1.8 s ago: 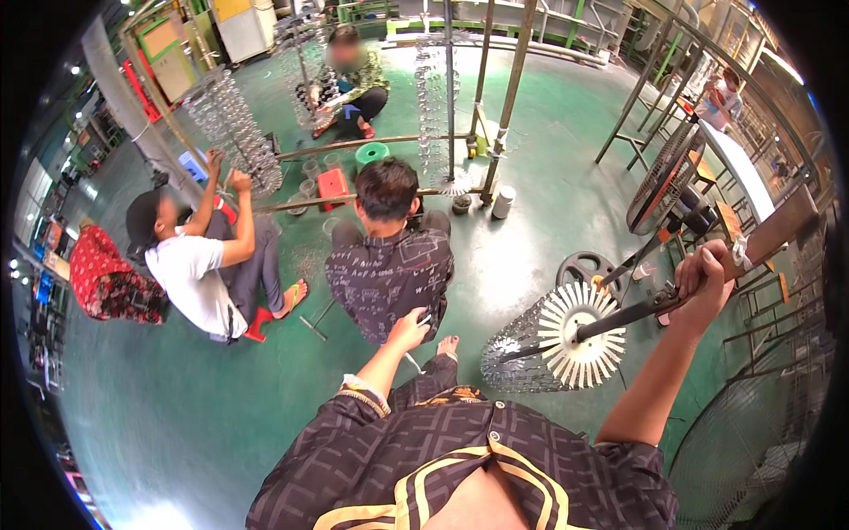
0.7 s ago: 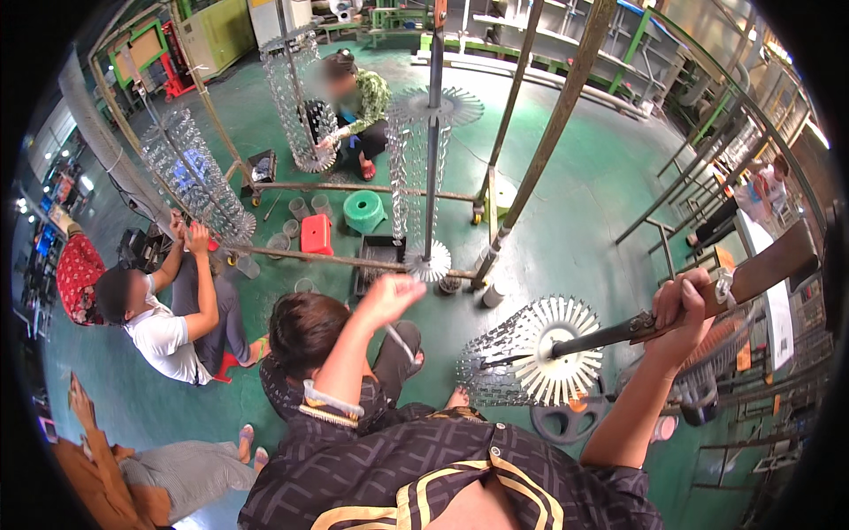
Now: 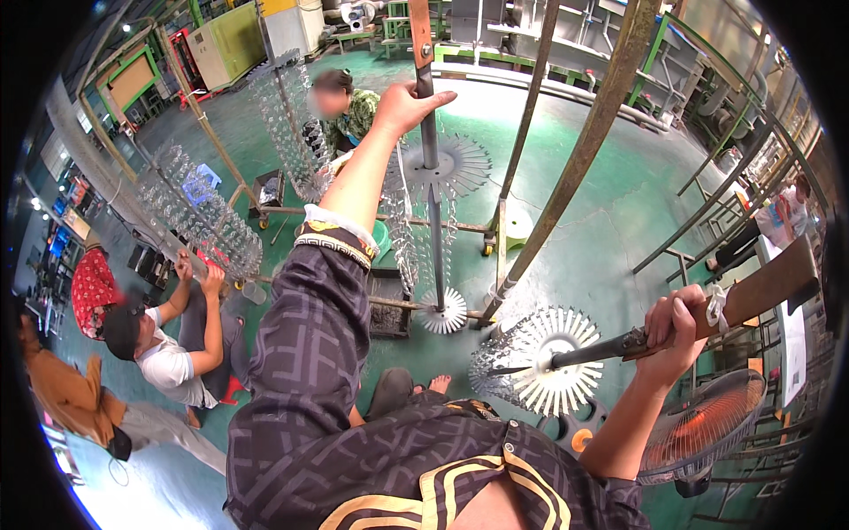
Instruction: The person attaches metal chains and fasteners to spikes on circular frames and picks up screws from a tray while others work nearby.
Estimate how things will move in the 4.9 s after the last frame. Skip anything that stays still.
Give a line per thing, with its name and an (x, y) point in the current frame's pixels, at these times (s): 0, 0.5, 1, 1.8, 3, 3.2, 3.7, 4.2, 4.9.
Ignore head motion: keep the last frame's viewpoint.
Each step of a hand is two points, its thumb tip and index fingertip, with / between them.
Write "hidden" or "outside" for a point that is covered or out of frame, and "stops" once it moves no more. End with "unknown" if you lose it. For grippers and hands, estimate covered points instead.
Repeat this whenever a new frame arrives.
white spiked circular rack with chains: (554, 360) (549, 340) (552, 340) (560, 331) (551, 326) (550, 323) (540, 316) (505, 297) (441, 215)
grey spiked circular rack with chains: (434, 168) (425, 165) (394, 146) (295, 165) (291, 165) (294, 166) (300, 158) stops
white tie strip: (402, 166) (412, 151) (380, 137) (283, 161) (287, 158) (297, 160) (287, 159) (276, 174) (307, 314)
left hand: (453, 95)/(431, 104) (438, 79)/(421, 97) (389, 47)/(372, 69) (263, 84)/(249, 107) (259, 94)/(245, 115) (271, 95)/(256, 117) (278, 104)/(254, 120) (294, 173)/(289, 191) (320, 298)/(325, 309)
right hand: (680, 300)/(676, 310) (669, 262)/(667, 273) (660, 262)/(659, 269) (667, 253)/(665, 260) (656, 255)/(656, 261) (658, 249)/(658, 258) (626, 228)/(630, 238) (544, 171)/(552, 170) (417, 7)/(430, 22)

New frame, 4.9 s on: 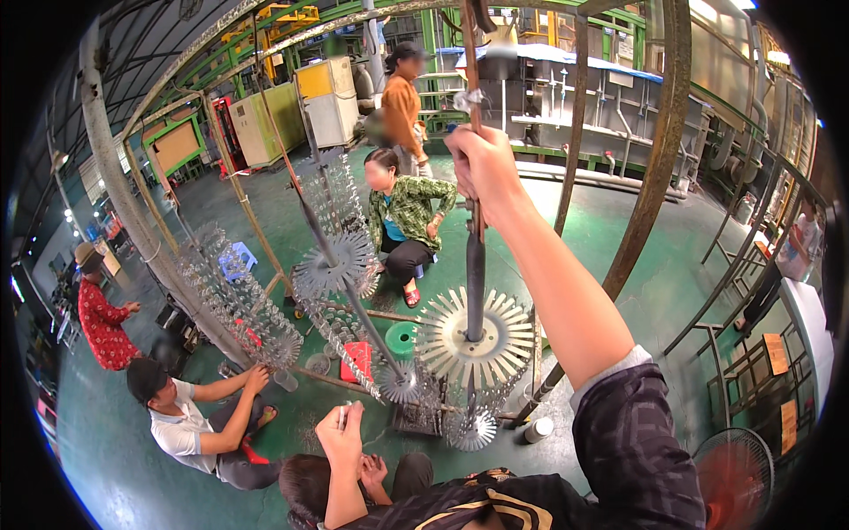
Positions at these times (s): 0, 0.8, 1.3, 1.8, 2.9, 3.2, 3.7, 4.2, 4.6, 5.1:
white spiked circular rack with chains: (475, 338) (466, 297) (468, 299) (471, 292) stops
white tie strip: (342, 417) (350, 416) (357, 426) (429, 418) (527, 327) (546, 306) (578, 302) (610, 298) stops
left hand: (356, 404)/(360, 414) (360, 407)/(364, 417) (375, 410)/(376, 418) (457, 400)/(467, 412) (551, 268)/(571, 288) (584, 311)/(581, 319) (597, 329)/(598, 321) (601, 326)/(600, 320) (601, 327)/(596, 325) (608, 307)/(612, 305)
right hand: (451, 136)/(464, 154) (446, 109)/(455, 120) (449, 123)/(454, 134) (524, 183)/(517, 180) (617, 292)/(608, 293) (611, 324)/(611, 316) (599, 318)/(597, 318) (606, 315)/(605, 329) (608, 314)/(606, 320) (614, 309)/(613, 310)

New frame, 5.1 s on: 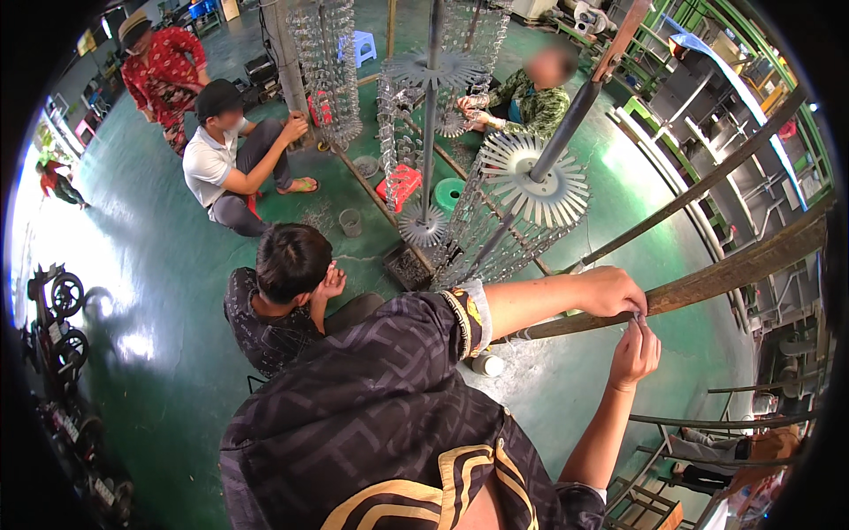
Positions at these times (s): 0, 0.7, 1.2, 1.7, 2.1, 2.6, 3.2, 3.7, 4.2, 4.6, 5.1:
white tie strip: (637, 315) (633, 271) (629, 242) hidden hidden hidden hidden hidden hidden hidden hidden
left hand: (634, 312)/(638, 315) (603, 285)/(610, 271) (452, 386)/(457, 379) (436, 483)/(439, 478) outside outside outside (222, 516)/(229, 517) outside outside outside
right hand: (636, 320)/(635, 320) (605, 371)/(626, 373) (342, 516)/(334, 514) (289, 477)/(283, 469) (215, 457)/(216, 451) (206, 413)/(210, 409) (156, 442)/(158, 439) (148, 484)/(149, 482) (157, 507)/(158, 504) outside outside

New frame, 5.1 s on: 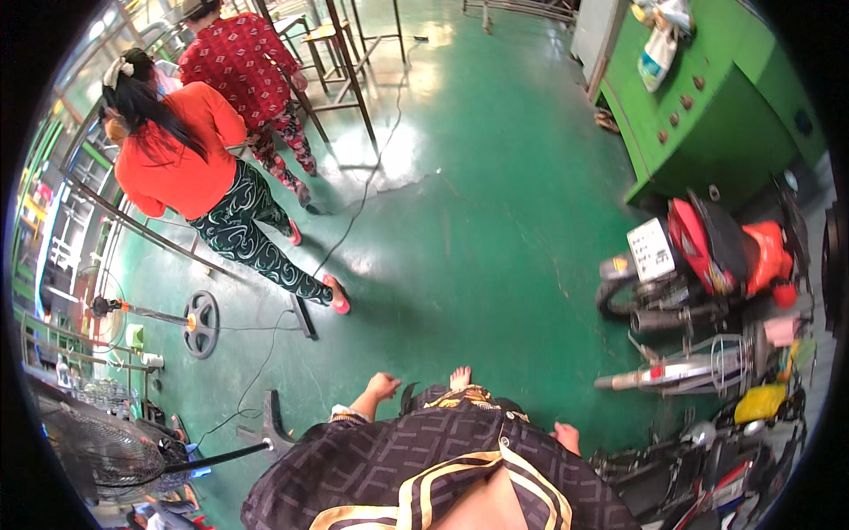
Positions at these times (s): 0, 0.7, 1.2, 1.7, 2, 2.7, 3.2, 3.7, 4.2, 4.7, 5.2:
left hand: (399, 380)/(395, 385) (394, 254)/(392, 263) (387, 111)/(384, 119) outside/(363, 1) outside outside outside outside outside outside outside
right hand: (556, 421)/(554, 426) (551, 187)/(551, 195) (517, 134)/(521, 142) (484, 82)/(485, 87) (409, 19)/(407, 22) outside outside outside stops

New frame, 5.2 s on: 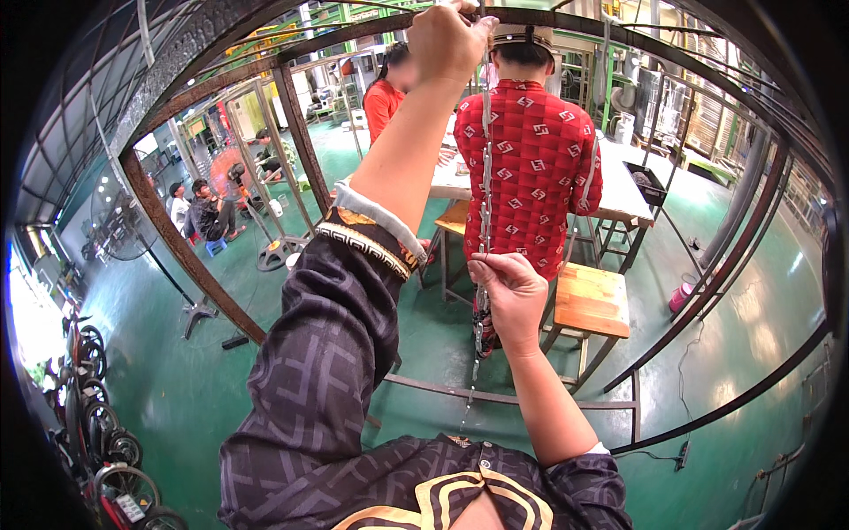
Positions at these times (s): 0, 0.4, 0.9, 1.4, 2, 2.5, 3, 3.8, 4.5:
wired strands of metal links: (479, 331) (478, 319) (486, 305) (471, 334) (480, 327) (493, 357) (496, 355) (515, 383) (383, 412)
wired strands of metal links: hidden hidden hidden hidden hidden (483, 183) (486, 188) (477, 207) (262, 450)
left hand: (483, 18)/(470, 16) (481, 3)/(477, 2) (475, 170)/(478, 161) (466, 257)/(468, 251) (468, 211)/(474, 211) (485, 18)/(471, 14) (482, 18)/(467, 20) (473, 87)/(471, 87) (250, 409)/(253, 402)
right hand: (473, 266)/(475, 257) (475, 258)/(477, 247) (488, 219)/(495, 216) (469, 263)/(477, 260) (487, 276)/(494, 274) (497, 300)/(504, 299) (494, 311)/(501, 307) (517, 333)/(527, 332) (392, 336)/(399, 338)

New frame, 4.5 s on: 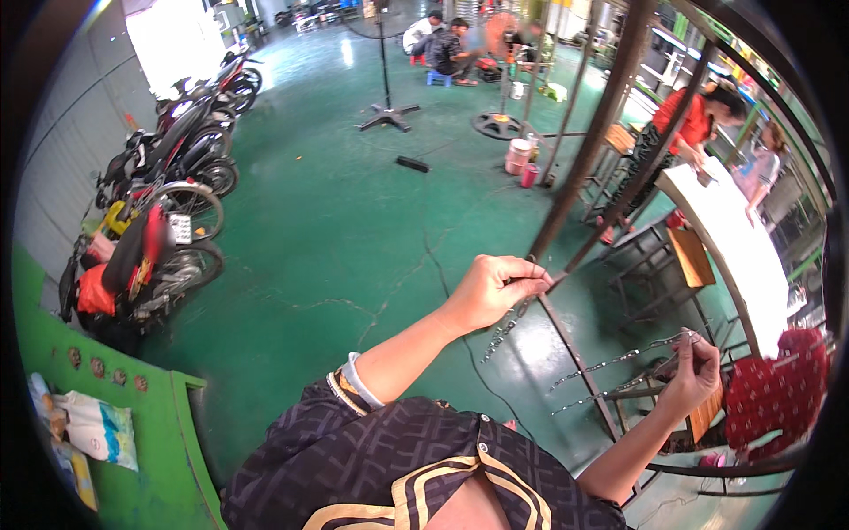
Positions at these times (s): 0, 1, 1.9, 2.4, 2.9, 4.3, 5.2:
wired strands of metal links: (613, 372) (381, 120) (330, 73) (319, 57) (326, 44) (375, 29) (420, 23)
wired strands of metal links: (507, 326) (242, 199) (238, 114) (252, 85) (274, 58) (354, 21) (415, 14)
left hand: (538, 286)/(543, 281) (212, 180)/(213, 180) (222, 106)/(222, 107) (240, 77)/(241, 77) (268, 52)/(269, 52) (357, 17)/(358, 17) (420, 13)/(421, 12)
right hand: (684, 339)/(687, 345) (408, 78)/(411, 78) (345, 51)/(346, 51) (332, 41)/(332, 41) (335, 33)/(335, 34) (383, 22)/(383, 22) (427, 17)/(426, 17)

